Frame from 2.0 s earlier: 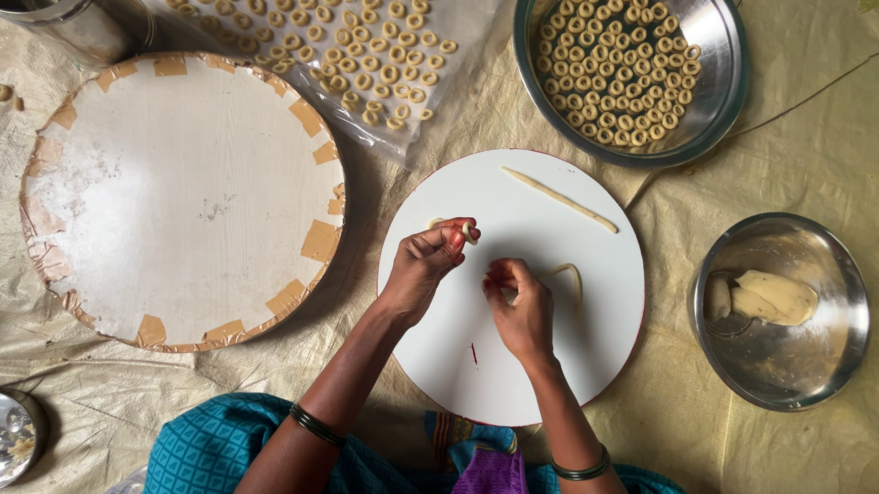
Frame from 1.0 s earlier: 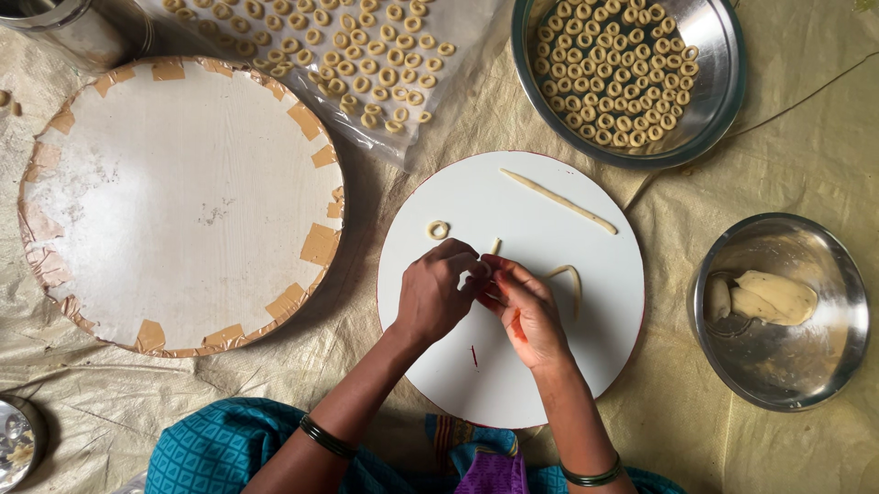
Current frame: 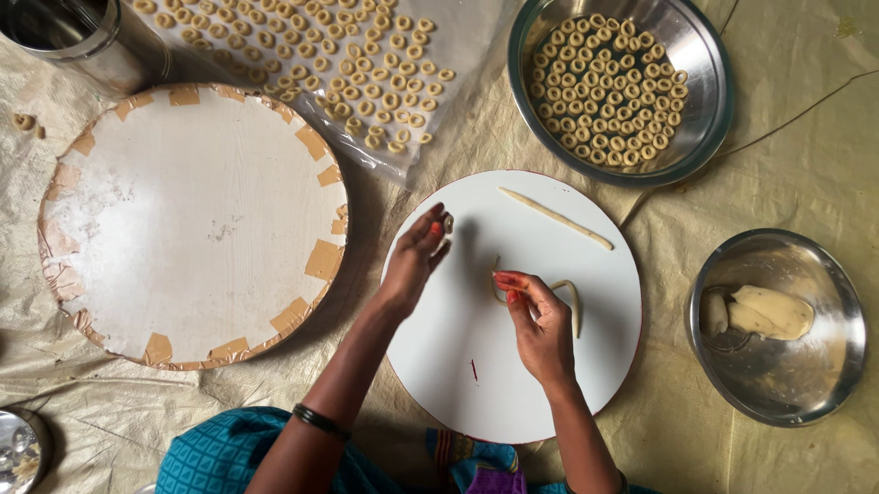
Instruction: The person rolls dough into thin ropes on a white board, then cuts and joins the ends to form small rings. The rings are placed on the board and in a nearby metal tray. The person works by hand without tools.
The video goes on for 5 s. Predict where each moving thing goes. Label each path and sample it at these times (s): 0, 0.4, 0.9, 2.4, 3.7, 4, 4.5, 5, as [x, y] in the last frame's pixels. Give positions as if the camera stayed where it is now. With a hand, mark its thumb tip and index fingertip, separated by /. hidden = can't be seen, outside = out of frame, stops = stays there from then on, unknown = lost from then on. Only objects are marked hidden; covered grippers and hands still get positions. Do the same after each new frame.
thin dough rope: [555, 285] [512, 300] [503, 294] [498, 271] [509, 282] [508, 280] [479, 320] [486, 327]
small dough ring: hidden hidden hidden hidden [501, 271] [494, 266] [476, 240] [473, 242]
left hand: [435, 230]/[438, 211] [411, 225]/[414, 203] [462, 257]/[476, 241] [482, 256]/[496, 261] [486, 285]/[502, 270] [488, 275]/[492, 265] [466, 240]/[481, 248] [461, 238]/[478, 249]
right hand: [508, 294]/[500, 275] [512, 290]/[514, 279] [499, 299]/[501, 290] [496, 289]/[496, 285] [511, 288]/[499, 296] [515, 284]/[503, 295] [489, 301]/[489, 285] [501, 290]/[498, 281]

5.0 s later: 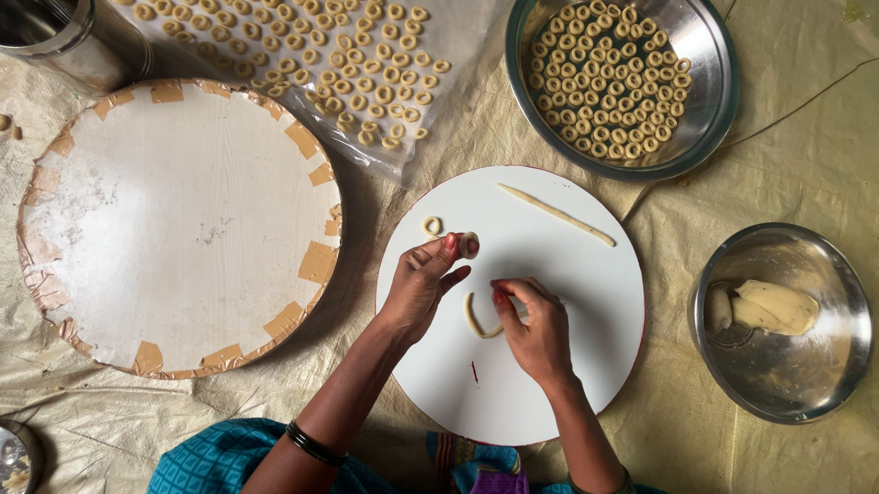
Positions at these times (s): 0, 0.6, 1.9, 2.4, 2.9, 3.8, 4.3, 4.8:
small dough ring: [468, 246] [470, 243] [467, 246] [463, 240] [460, 248] [451, 235] [487, 219] [487, 219]
left hand: [455, 242]/[473, 253] [465, 254]/[475, 251] [449, 241]/[471, 243] [462, 253]/[471, 248] [455, 244]/[476, 244] [454, 260]/[456, 240] [444, 291]/[477, 281] [462, 295]/[468, 298]
right hand: [498, 294]/[495, 284] [500, 293]/[497, 283] [500, 294]/[497, 286] [500, 294]/[496, 286] [499, 296]/[496, 288] [510, 292]/[508, 283] [513, 296]/[513, 285] [473, 338]/[488, 315]

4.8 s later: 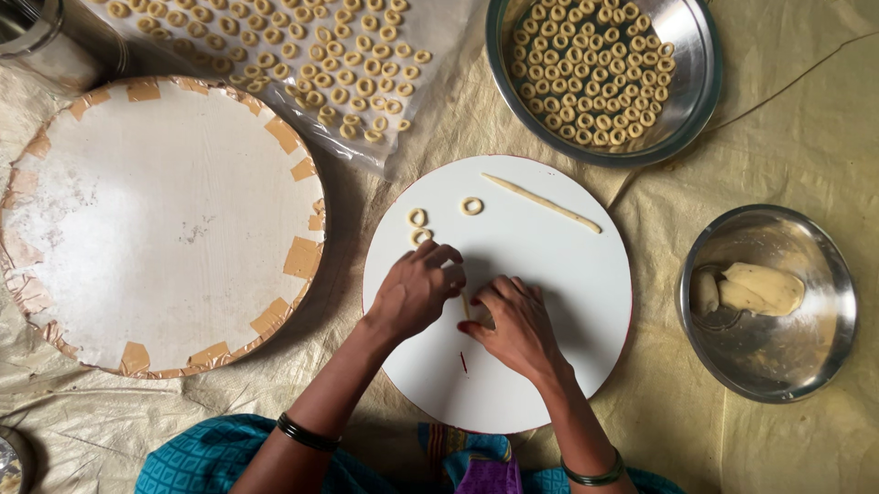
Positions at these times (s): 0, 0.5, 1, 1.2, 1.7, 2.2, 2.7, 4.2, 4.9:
thin dough rope: [467, 307] [485, 273] [494, 266] [490, 272] [494, 282] [494, 287] [491, 315] [497, 302] [503, 292]
small dough ring: hidden hidden hidden hidden [492, 265] [490, 275] [449, 230] [453, 240] [471, 246]
left hand: [451, 286]/[457, 289] [465, 282]/[468, 271] [480, 273]/[489, 277] [482, 276]/[492, 269] [485, 283]/[496, 265] [469, 284]/[486, 269] [454, 247]/[457, 243] [455, 254]/[459, 250] [466, 251]/[471, 239]
right hand: [463, 328]/[478, 305] [498, 281]/[494, 278] [489, 284]/[489, 276] [486, 291]/[482, 284] [492, 296]/[483, 289] [492, 295]/[487, 299] [484, 294]/[488, 294] [501, 284]/[506, 283] [506, 280]/[505, 276]

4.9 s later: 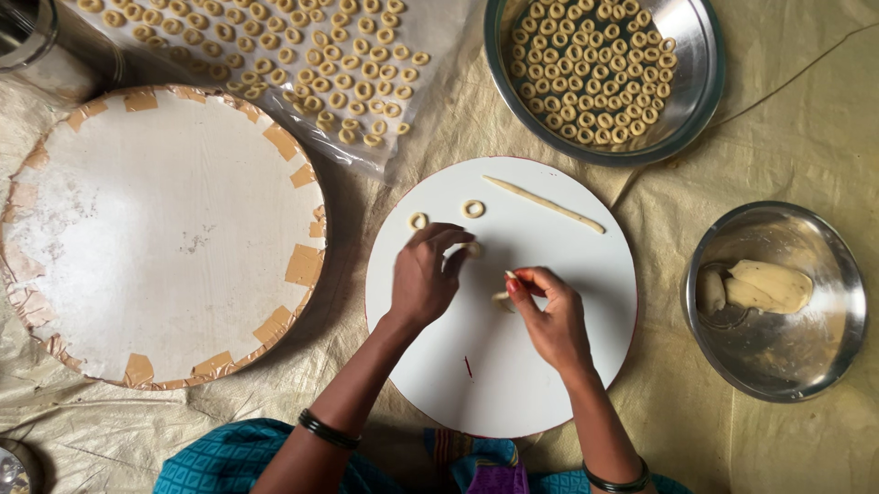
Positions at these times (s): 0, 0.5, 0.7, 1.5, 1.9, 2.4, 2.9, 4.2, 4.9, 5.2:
thin dough rope: [504, 294] [510, 277] [508, 277] [514, 264] [501, 274] [505, 286] [504, 287] [510, 278] [510, 278] [516, 284]
small dough ring: hidden hidden hidden hidden hidden [502, 272] [496, 279] [469, 233] stops
left hand: [466, 254]/[470, 241] [500, 281]/[503, 269] [495, 277]/[502, 266] [492, 272]/[502, 282] [493, 268]/[506, 267] [486, 285]/[503, 274] [484, 287]/[493, 276] [459, 244]/[473, 243] [451, 240]/[466, 240] [452, 238]/[469, 245]
right hand: [507, 282]/[506, 277] [498, 296]/[515, 267] [489, 297]/[497, 265] [516, 285]/[519, 274] [498, 296]/[496, 295] [506, 297]/[496, 297] [509, 295]/[498, 298] [519, 285]/[503, 287] [518, 286]/[502, 288] [510, 289]/[512, 278]

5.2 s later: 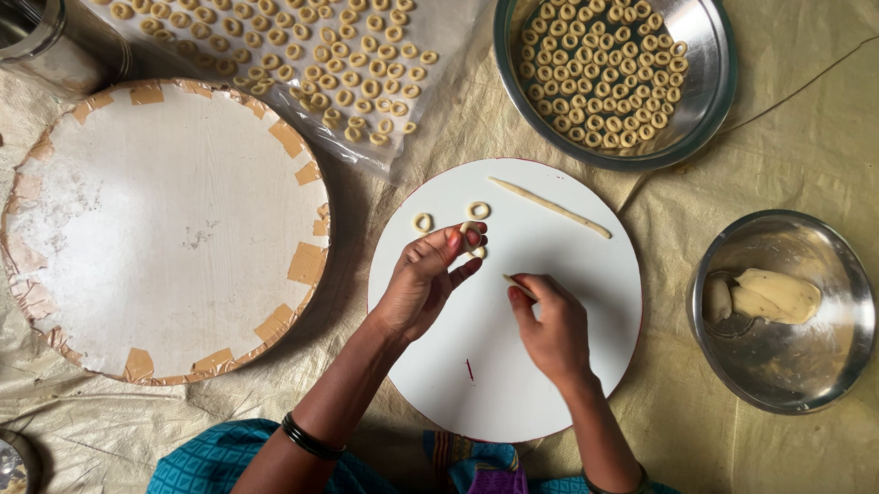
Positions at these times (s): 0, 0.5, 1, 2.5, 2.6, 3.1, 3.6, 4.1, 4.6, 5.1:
thin dough rope: [519, 285] [518, 307] [518, 307] [518, 307] [518, 307] [532, 305] [510, 281] [518, 286] [547, 300] [544, 311]
small dough ring: [471, 233] [496, 264] [513, 285] [520, 273] [513, 256] [518, 249] stops
left hand: [456, 238]/[473, 245] [490, 266]/[511, 276] [506, 282]/[514, 286] [486, 275]/[481, 257] [483, 276]/[478, 258] [479, 275]/[480, 263] [498, 273]/[503, 271] [496, 294]/[491, 264] [472, 315]/[424, 270] [474, 317]/[416, 274]
right hand: [513, 291]/[516, 279] [532, 287]/[525, 268] [525, 295]/[518, 283] [526, 277]/[526, 262] [528, 272]/[539, 241] [529, 311]/[532, 304] [521, 286]/[517, 277] [531, 293]/[531, 280] [566, 316]/[567, 294] [522, 347]/[545, 309]

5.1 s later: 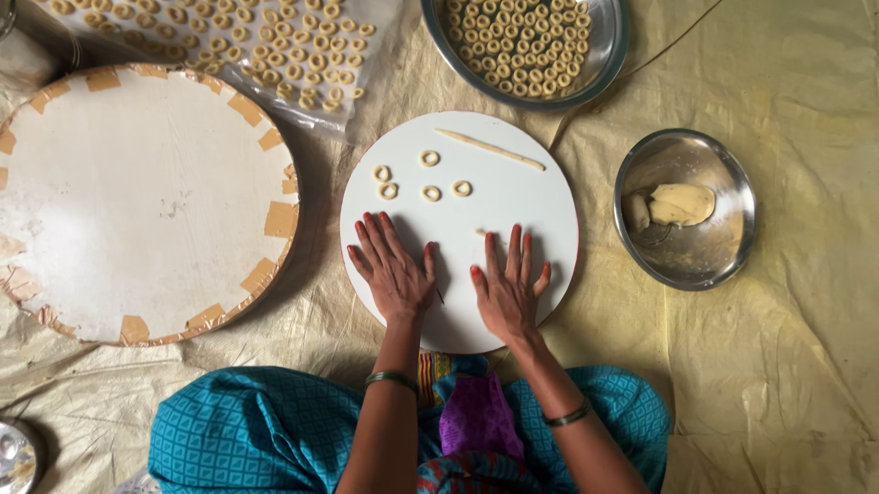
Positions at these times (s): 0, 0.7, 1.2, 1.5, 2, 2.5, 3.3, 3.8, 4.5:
thin dough rope: [488, 233] [492, 226] [494, 232] [495, 228] [492, 224] [493, 227] [499, 217] stops
right hand: [474, 269]/[491, 237] [476, 251]/[494, 217] [472, 260]/[485, 226] [481, 246]/[496, 212] [474, 247]/[488, 213] [489, 247]/[505, 213] [493, 239]/[510, 205] [497, 246]/[512, 214] [489, 242]/[506, 205]

